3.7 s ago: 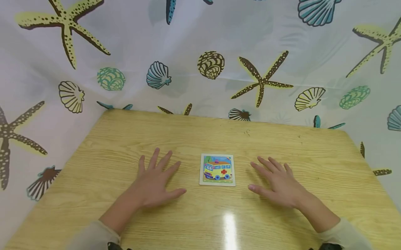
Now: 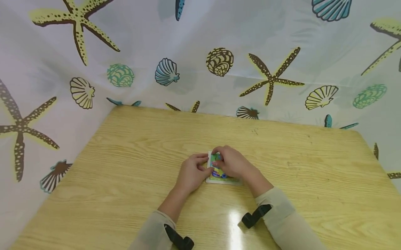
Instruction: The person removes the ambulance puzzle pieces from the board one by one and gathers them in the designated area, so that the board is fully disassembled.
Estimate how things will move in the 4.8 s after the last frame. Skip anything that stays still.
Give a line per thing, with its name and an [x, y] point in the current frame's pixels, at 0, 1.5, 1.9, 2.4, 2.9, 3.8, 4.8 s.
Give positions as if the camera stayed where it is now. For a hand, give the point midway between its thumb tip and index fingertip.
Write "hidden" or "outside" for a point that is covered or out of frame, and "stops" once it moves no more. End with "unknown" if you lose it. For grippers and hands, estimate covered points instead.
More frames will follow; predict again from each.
green corner puzzle piece: [216, 158] [223, 155] [232, 154] [244, 155] [249, 158] hidden [250, 158]
right hand: [201, 155] [211, 149] [220, 150] [231, 150] [234, 153] [226, 152] [208, 156]

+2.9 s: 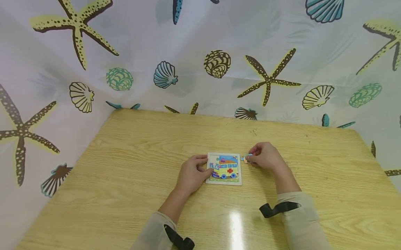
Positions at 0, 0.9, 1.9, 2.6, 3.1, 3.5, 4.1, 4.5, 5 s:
blue edge puzzle piece with ambulance roof: [225, 159] [225, 159] [224, 158] [226, 157] [225, 157] [229, 155] [237, 154] [245, 155] [256, 156]
right hand: [233, 153] [225, 152] [207, 157] [209, 154] [211, 153] [217, 151] [225, 150] [232, 150] [242, 151]

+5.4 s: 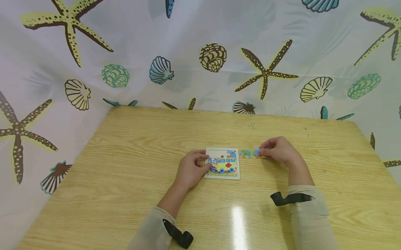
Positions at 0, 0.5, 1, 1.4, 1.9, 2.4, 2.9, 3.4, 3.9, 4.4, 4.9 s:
blue and orange corner puzzle piece: [232, 154] [232, 154] [232, 154] [232, 154] [232, 154] [232, 154] [233, 154] [234, 153] [236, 153] [243, 152] [254, 151]
right hand: [244, 148] [244, 151] [238, 145] [230, 147] [221, 149] [216, 155] [216, 155] [220, 152] [222, 149] [230, 148] [240, 147]

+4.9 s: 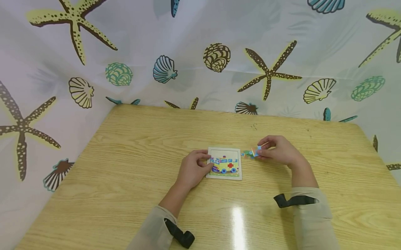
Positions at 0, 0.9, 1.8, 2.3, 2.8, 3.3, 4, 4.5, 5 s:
blue and orange corner puzzle piece: [256, 151] [273, 152] [280, 156] stops
right hand: [242, 147] [256, 147] [262, 151] [259, 147] [250, 145] [238, 148] [225, 151] [217, 151] [211, 155]

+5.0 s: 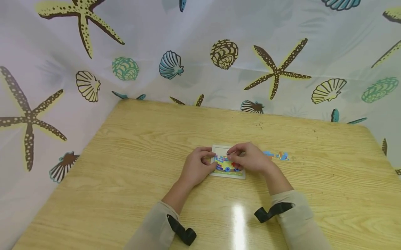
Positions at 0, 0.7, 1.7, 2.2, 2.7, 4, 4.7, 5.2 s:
puzzle piece with ambulance windshield: [219, 160] [220, 160] [221, 160] [228, 161] [237, 159] [251, 164] [250, 164] hidden
right hand: [215, 153] [210, 156] [213, 152] [218, 153] [226, 154] [236, 159] [236, 157] [225, 154]

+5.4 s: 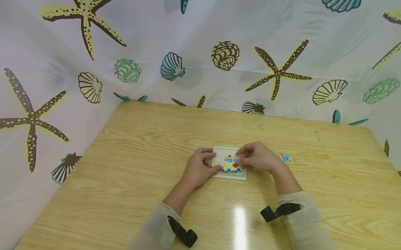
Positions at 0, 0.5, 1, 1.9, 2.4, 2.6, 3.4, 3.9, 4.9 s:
yellow puzzle piece with ambulance side window: [229, 163] [229, 163] [230, 162] [236, 163] [244, 163] [248, 163] [264, 165] [268, 165] [268, 167]
right hand: [224, 155] [216, 158] [216, 158] [225, 155] [233, 156] [235, 158] [248, 160] [252, 161] [250, 157]

